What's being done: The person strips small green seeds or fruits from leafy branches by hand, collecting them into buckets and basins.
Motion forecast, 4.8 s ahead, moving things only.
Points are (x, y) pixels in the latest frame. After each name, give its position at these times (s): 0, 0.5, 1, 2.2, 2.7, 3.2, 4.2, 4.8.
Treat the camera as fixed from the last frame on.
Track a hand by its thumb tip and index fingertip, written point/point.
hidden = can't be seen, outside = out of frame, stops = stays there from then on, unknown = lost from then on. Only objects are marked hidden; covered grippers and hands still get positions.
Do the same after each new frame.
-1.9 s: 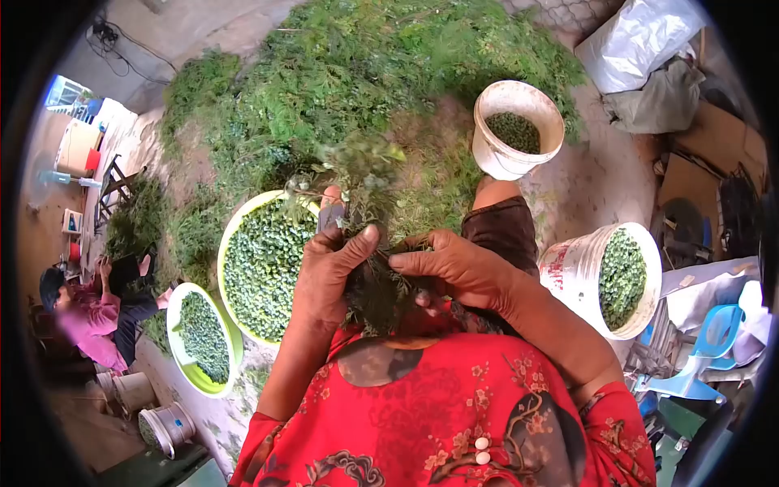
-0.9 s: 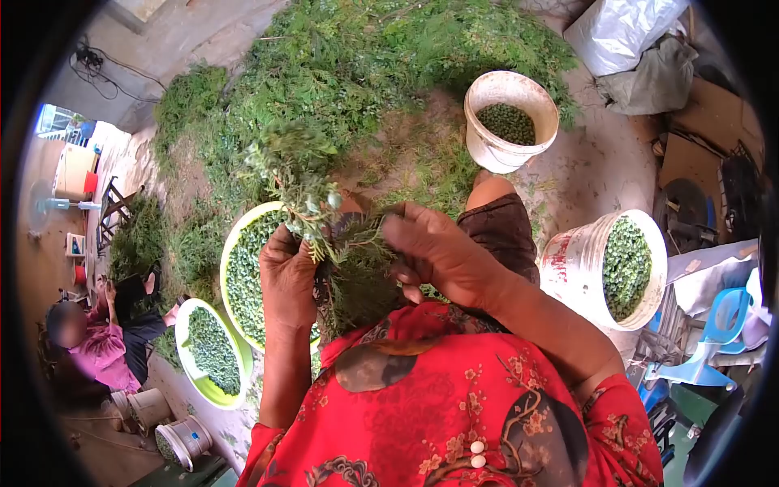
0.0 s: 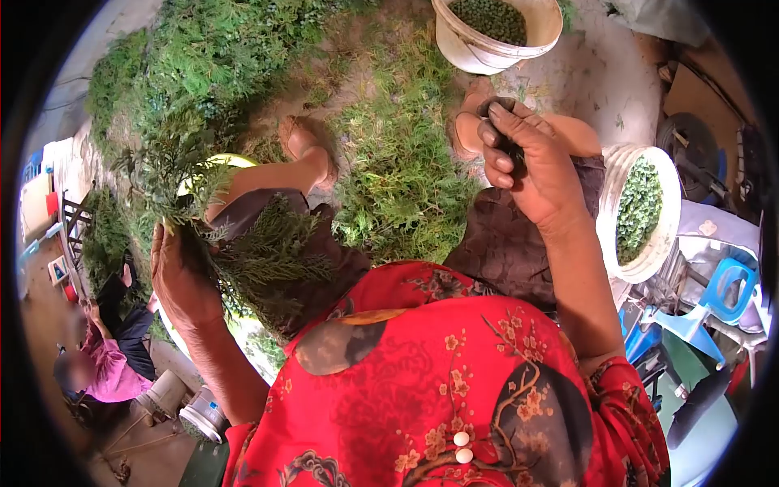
leafy cypress branch with green cones: (213, 219) (232, 217) (227, 203) (193, 209) (189, 225) (195, 213) (171, 237) (175, 234)
left hand: (161, 229)/(175, 208) (184, 211)/(187, 187) (186, 210)/(177, 197) (167, 249)/(151, 233) (172, 239)/(165, 225) (210, 177)/(210, 168) (168, 254)/(166, 245) (171, 254)/(168, 242)
right hand: (502, 103)/(488, 110) (508, 100)/(493, 118) (411, 164)/(425, 173) (440, 233)/(440, 235) (439, 222)/(439, 221) (424, 229)/(436, 231) (406, 259)/(403, 261) (432, 266)/(430, 270)

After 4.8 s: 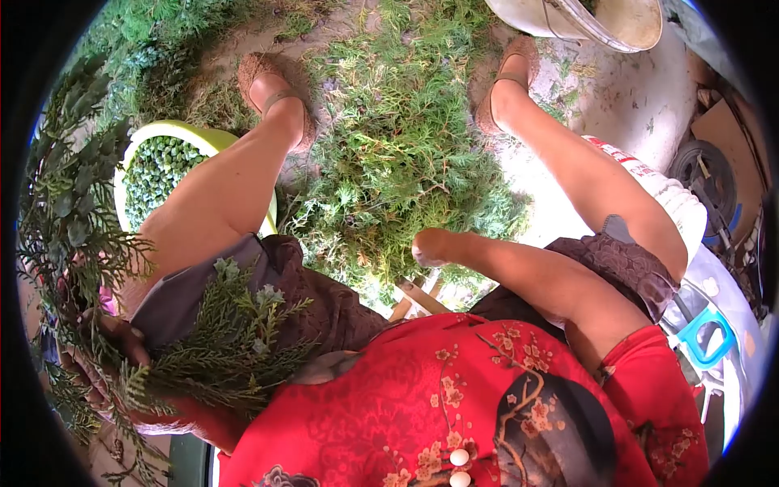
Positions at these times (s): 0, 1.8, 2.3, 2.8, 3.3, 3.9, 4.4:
leafy cypress branch with green cones: (103, 304) (102, 298) (106, 278) (154, 385) (269, 484) (269, 460) outside
left hand: (110, 341)/(100, 320) (269, 7)/outside (209, 59)/(190, 43) (141, 422)/(101, 404) (260, 484)/outside (232, 472)/(198, 470) outside
right hand: (429, 257)/(425, 260) (410, 190)/(408, 188) (418, 197)/(415, 198) (442, 311)/(398, 256) outside outside outside

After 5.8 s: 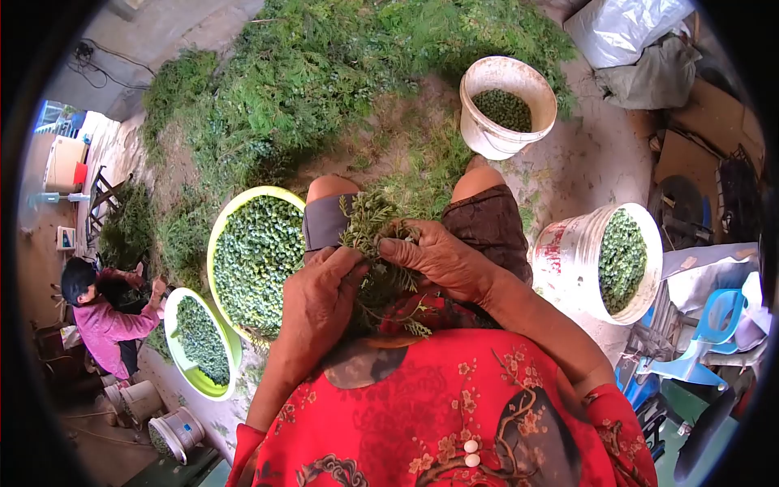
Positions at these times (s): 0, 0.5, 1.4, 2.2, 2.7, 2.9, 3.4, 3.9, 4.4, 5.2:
leafy cypress branch with green cones: (377, 250) (390, 253) (396, 260) (455, 282) stops
left hand: (362, 270)/(358, 266) (371, 277)/(368, 273) (358, 251)/(354, 247) (398, 253)/(407, 236) (440, 228)/(430, 214) (442, 227)/(434, 215) (424, 200)/(425, 203) (368, 168)/(373, 180) (330, 194)/(332, 182) (348, 213)/(345, 187)
right hand: (388, 241)/(368, 244) (400, 270)/(381, 263) (411, 244)/(394, 257) (460, 179)/(422, 176) (442, 191)/(416, 189) (448, 186)/(421, 190) (444, 193)/(419, 179) (456, 180)/(442, 176) (555, 98)/(541, 97) (483, 237)/(474, 243)

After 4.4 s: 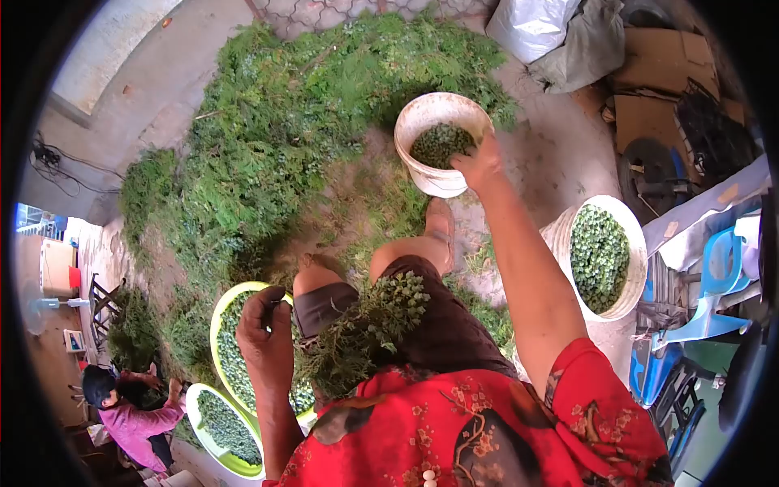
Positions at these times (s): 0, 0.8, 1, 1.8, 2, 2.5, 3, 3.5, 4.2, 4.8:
leafy cypress branch with green cones: (365, 326) (365, 326) (368, 332) (309, 314) (302, 323) (302, 314) (290, 311) (298, 308) (308, 313) (307, 312)
left hand: (280, 307)/(279, 296) (299, 319)/(291, 298) (340, 334)/(338, 313) (290, 342)/(292, 323) (281, 346)/(274, 317) (283, 341)/(276, 314) (267, 324)/(274, 316) (274, 323)/(279, 315) (300, 331)/(301, 318) (285, 322)/(289, 307)
right hand: (477, 128)/(464, 132) (415, 316)/(412, 321) (386, 376)/(382, 373) (299, 334)/(295, 316) (305, 332)/(304, 319) (312, 321)/(305, 324) (297, 339)/(294, 313) (328, 280)/(324, 293) (306, 326)/(305, 306) (336, 312)/(338, 326)

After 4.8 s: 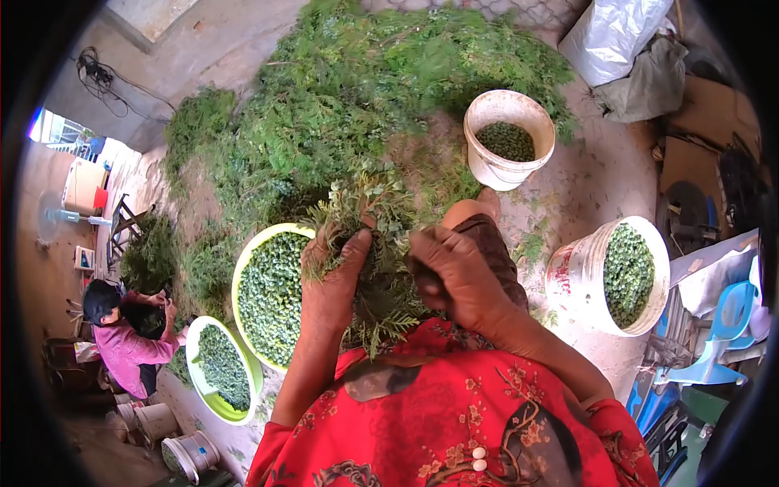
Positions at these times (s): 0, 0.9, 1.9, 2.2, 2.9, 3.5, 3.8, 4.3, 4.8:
leafy cypress branch with green cones: (369, 243) (377, 268) (379, 297) (356, 280) (377, 260) (351, 257) (392, 253) (361, 250) (317, 242)
handful of green cones: hidden hidden (454, 341) (461, 308) (452, 278) (443, 254) (434, 245) (448, 272) (451, 268)
left hand: (364, 232)/(368, 222) (382, 276)/(380, 250) (375, 295)/(374, 278) (352, 268)/(338, 254) (373, 251)/(369, 243) (358, 240)/(354, 226) (413, 250)/(401, 228) (377, 242)/(368, 226) (323, 228)/(312, 218)
right hand: (420, 229)/(414, 247) (426, 274)/(395, 269) (436, 321)/(431, 326) (452, 287)/(444, 303) (424, 264)/(415, 267) (455, 229)/(435, 235) (429, 249)/(424, 243) (443, 249)/(429, 253) (448, 243)/(430, 253)

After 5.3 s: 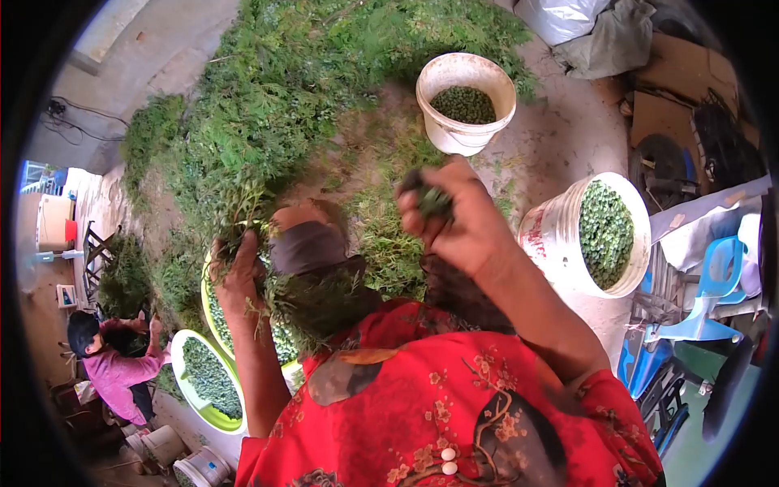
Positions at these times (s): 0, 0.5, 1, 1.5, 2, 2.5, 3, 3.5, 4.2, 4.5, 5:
leafy cypress branch with green cones: (268, 250) (273, 256) (244, 260) (225, 256) (215, 262) (227, 235) (254, 228) (243, 251) (260, 274) (268, 268) (248, 270)
pile of stripped cypress sprigs: (387, 219) (387, 219) (387, 219) (402, 269) (389, 258) (407, 269) (412, 284) (412, 284) hidden hidden hidden
left hand: (250, 233)/(241, 231) (251, 225)/(247, 226) (227, 241)/(231, 240) (214, 255)/(213, 252) (206, 271)/(212, 273) (226, 237)/(235, 250) (235, 219)/(239, 222) (227, 248)/(236, 241) (254, 271)/(258, 259) (267, 273)/(269, 259) (243, 269)/(249, 250)
right hand: (435, 167)/(418, 176) (486, 91)/(483, 96) (402, 229)/(403, 218) (443, 327)/(440, 326) (403, 194)/(401, 187) (394, 290)/(383, 276) (380, 258)/(382, 251) (289, 251)/(285, 241) (292, 273)/(278, 263) (281, 283)/(273, 280) (349, 245)/(343, 264)

